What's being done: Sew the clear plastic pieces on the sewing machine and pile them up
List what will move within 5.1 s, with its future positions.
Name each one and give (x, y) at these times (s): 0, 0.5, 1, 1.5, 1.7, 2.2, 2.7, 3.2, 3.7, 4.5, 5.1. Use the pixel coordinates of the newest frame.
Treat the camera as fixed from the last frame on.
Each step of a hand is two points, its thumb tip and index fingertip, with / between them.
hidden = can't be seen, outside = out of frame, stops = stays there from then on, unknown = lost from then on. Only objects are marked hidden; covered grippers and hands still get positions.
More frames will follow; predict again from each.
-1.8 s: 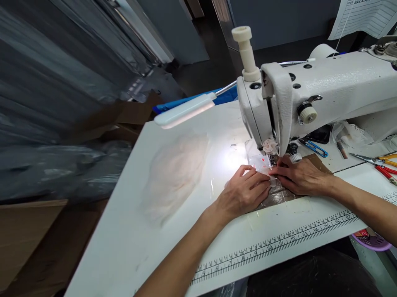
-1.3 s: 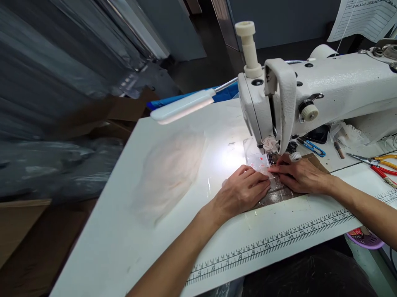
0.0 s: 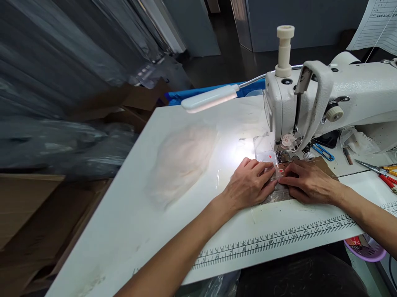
clear plastic piece: (273, 181) (270, 174) (271, 172) (272, 174) (272, 175) (276, 182) (273, 179) (271, 174) (271, 172) (268, 166) (266, 159)
left hand: (277, 178)/(276, 171) (275, 172)/(276, 163) (275, 174)/(278, 164) (276, 174)/(281, 163) (276, 173)/(277, 164) (277, 184)/(276, 186) (275, 186)/(274, 186) (274, 184)/(277, 177) (276, 182)/(276, 170) (277, 178)/(273, 168) (274, 167)/(275, 156)
right hand: (288, 185)/(280, 183) (289, 177)/(279, 175) (289, 178)/(278, 176) (287, 178)/(279, 177) (287, 177)/(281, 177) (286, 177)/(279, 174) (287, 177)/(279, 174) (288, 175)/(277, 168) (288, 173)/(278, 168) (295, 154)/(296, 163) (297, 158)/(297, 163)

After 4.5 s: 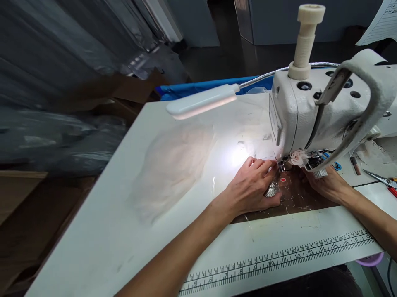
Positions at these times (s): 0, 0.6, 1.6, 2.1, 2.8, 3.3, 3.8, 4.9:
clear plastic piece: (270, 176) (269, 169) (266, 157) (264, 151) (266, 154) stops
clear plastic piece: hidden hidden hidden hidden (173, 164) (261, 205) (262, 196) (272, 196)
left hand: (280, 190)/(275, 177) (277, 178)/(278, 165) unknown
right hand: (301, 164)/(302, 173) (303, 169)/(302, 173) (305, 172)/(303, 174) (304, 175)/(302, 176) (299, 179)/(292, 175) (299, 182)/(289, 176) (299, 184)/(288, 181) (295, 189)/(282, 181)

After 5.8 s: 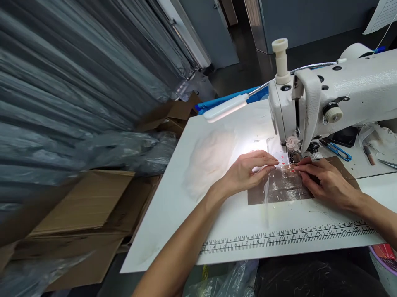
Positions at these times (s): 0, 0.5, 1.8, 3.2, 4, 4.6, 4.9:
clear plastic piece: (279, 180) (282, 183) (241, 149) (240, 151) (239, 156) stops
left hand: (274, 166)/(281, 166) (280, 179)/(282, 179) (233, 142)/(228, 135) (217, 139)/(217, 138) (226, 143)/(216, 139) (219, 141)/(215, 140) (225, 143)/(216, 141)
right hand: (301, 174)/(291, 168) (301, 177)/(289, 174) (249, 144)/(251, 146) (251, 148)/(251, 149) (251, 149)/(250, 151) (258, 146)/(251, 148) unknown

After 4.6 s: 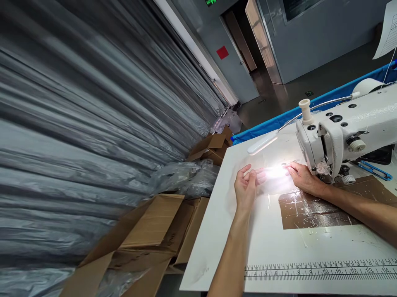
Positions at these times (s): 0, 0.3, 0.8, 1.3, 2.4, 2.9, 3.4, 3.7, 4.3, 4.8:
clear plastic piece: (273, 179) (273, 179) (272, 181) (289, 198) (274, 187) (275, 187) (273, 187) (273, 188) (282, 195) (283, 194)
left hand: (256, 167)/(251, 165) (260, 168)/(252, 166) (258, 172)/(251, 165) (268, 174)/(267, 168) (257, 175)/(251, 185) (265, 171)/(256, 169) (259, 173)/(255, 170) (267, 171)/(258, 169) (278, 179)/(273, 171) (275, 177)/(270, 170)

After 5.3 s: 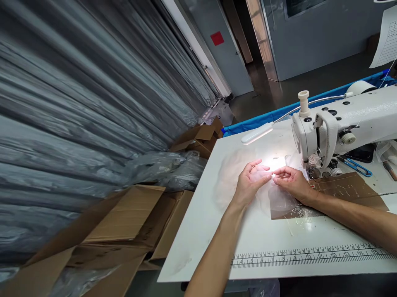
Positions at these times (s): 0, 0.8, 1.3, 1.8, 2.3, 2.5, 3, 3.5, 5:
clear plastic piece: (273, 188) (274, 189) (275, 189) (276, 189) (275, 186) (275, 186) (275, 186) (276, 191) (283, 199)
left hand: (272, 174)/(262, 161) (272, 177)/(267, 164) (273, 177)/(268, 165) (275, 177)/(269, 165) (264, 168)/(264, 169) (265, 175)/(261, 166) (264, 178)/(263, 165) (271, 177)/(267, 181) (277, 177)/(273, 170)
right hand: (272, 180)/(272, 174) (273, 180)/(272, 175) (274, 180)/(272, 177) (275, 181)/(273, 177) (281, 179)/(275, 172) (281, 178)/(275, 171) (281, 176)/(275, 171) (280, 178)/(275, 177) (283, 193)/(279, 184)

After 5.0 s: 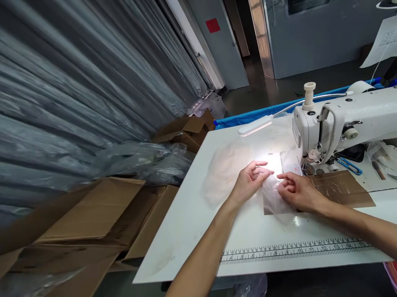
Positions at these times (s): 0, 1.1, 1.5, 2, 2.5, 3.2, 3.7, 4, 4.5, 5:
clear plastic piece: (277, 195) (292, 193) (296, 193) (293, 194) (296, 194) (296, 194) (300, 195) (299, 193) (292, 192) (290, 191)
left hand: (273, 172)/(268, 166) (288, 188)/(291, 183) (298, 195)/(295, 181) (283, 179)/(282, 178) (288, 184)/(287, 188) (289, 182)/(291, 173) (322, 210)/(303, 197) (301, 189)/(298, 196) (303, 197)/(306, 204) (311, 214)/(296, 209)
right hand: (278, 189)/(273, 180) (311, 190)/(299, 190) (310, 191)/(298, 188) (311, 190)/(300, 189) (316, 181)/(305, 178) (303, 188)/(305, 190) (308, 184)/(310, 188) (310, 182)/(309, 184) (322, 183)/(320, 183) (322, 197)/(321, 193)

